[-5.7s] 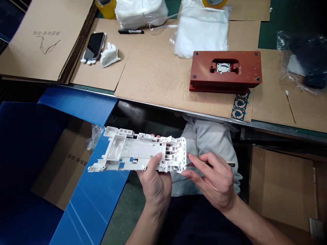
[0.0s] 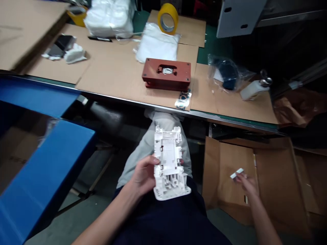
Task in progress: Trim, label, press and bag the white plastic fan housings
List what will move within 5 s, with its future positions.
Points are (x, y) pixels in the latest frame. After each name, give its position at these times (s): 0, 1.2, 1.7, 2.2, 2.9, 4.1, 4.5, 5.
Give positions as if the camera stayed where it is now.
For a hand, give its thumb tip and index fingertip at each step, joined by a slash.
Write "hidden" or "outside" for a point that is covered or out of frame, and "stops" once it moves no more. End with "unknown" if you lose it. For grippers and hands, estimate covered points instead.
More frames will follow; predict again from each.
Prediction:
white plastic fan housing: (169, 162) (134, 147) (128, 150) (124, 171) (126, 172) (126, 170) (127, 169) (130, 168)
beige trimming knife: (246, 194) (152, 135) (142, 145) (137, 168) (138, 168) (138, 167) (140, 166) (142, 167)
grey plate with yellow strips: (237, 174) (135, 141) (125, 146) (123, 165) (127, 166) (125, 163) (126, 163) (129, 163)
left hand: (159, 163)/(173, 146) (122, 148)/(137, 133) (132, 156)/(125, 135) (128, 175)/(124, 156) (132, 176)/(130, 160) (131, 172)/(128, 158) stops
right hand: (236, 168)/(237, 170) (137, 140)/(145, 133) (127, 148)/(133, 143) (125, 168)/(130, 161) (125, 170)/(131, 163) (123, 170)/(130, 161) (125, 170)/(132, 161) (128, 168)/(135, 161)

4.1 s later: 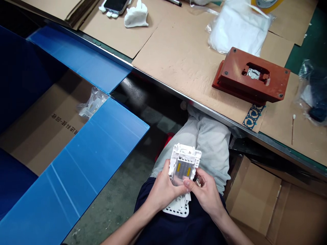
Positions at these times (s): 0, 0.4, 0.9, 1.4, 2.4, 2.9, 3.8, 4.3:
white plastic fan housing: (182, 179) (184, 178) (186, 178) (180, 172) (194, 149) (193, 142) (194, 149) (194, 149)
beige trimming knife: (199, 182) (200, 182) (201, 183) (211, 172) (320, 142) (233, 166) (230, 164) (229, 163)
grey plate with yellow strips: (183, 172) (184, 171) (187, 173) (181, 165) (192, 142) hidden hidden hidden
dark square fan label: hidden hidden hidden hidden (316, 109) (208, 151) (200, 149) (200, 148)
left hand: (192, 186)/(181, 163) (193, 188)/(182, 163) (194, 187)/(183, 163) (189, 179)/(179, 155) (199, 140)/(193, 132) (196, 147)/(188, 139) (194, 147)/(184, 147) (194, 148)/(184, 148)
right hand: (183, 180)/(183, 167) (184, 181)/(185, 168) (187, 179)/(186, 168) (198, 166)/(194, 157) (316, 117)/outside (218, 152)/(220, 138) (213, 151)/(218, 135) (212, 151)/(215, 137)

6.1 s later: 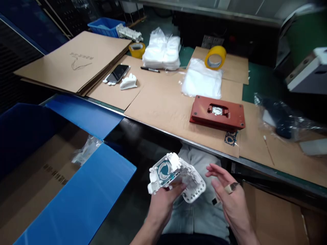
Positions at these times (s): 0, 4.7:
white plastic fan housing: (176, 177) (176, 185)
left hand: (186, 183)/(179, 175) (174, 176)/(174, 175)

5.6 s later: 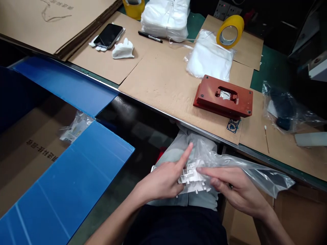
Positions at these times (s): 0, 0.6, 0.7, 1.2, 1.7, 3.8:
white plastic fan housing: (190, 178) (173, 172) (170, 169) (167, 171) (173, 164) (196, 157)
beige trimming knife: (230, 186) (209, 192) (197, 199) (202, 190) (193, 189) (250, 178)
clear plastic bag: (240, 170) (196, 154) (195, 155) (183, 156) (176, 156) (216, 166)
left hand: (183, 184)/(190, 145) (174, 168)/(167, 157) (170, 167)/(163, 156) (169, 162)/(159, 155) (164, 158)/(159, 163) (206, 184)/(211, 165)
right hand: (210, 182)/(196, 174) (195, 190)/(196, 199) (186, 194)/(188, 202) (185, 195)/(183, 196) (186, 182)/(185, 186) (241, 162)/(240, 159)

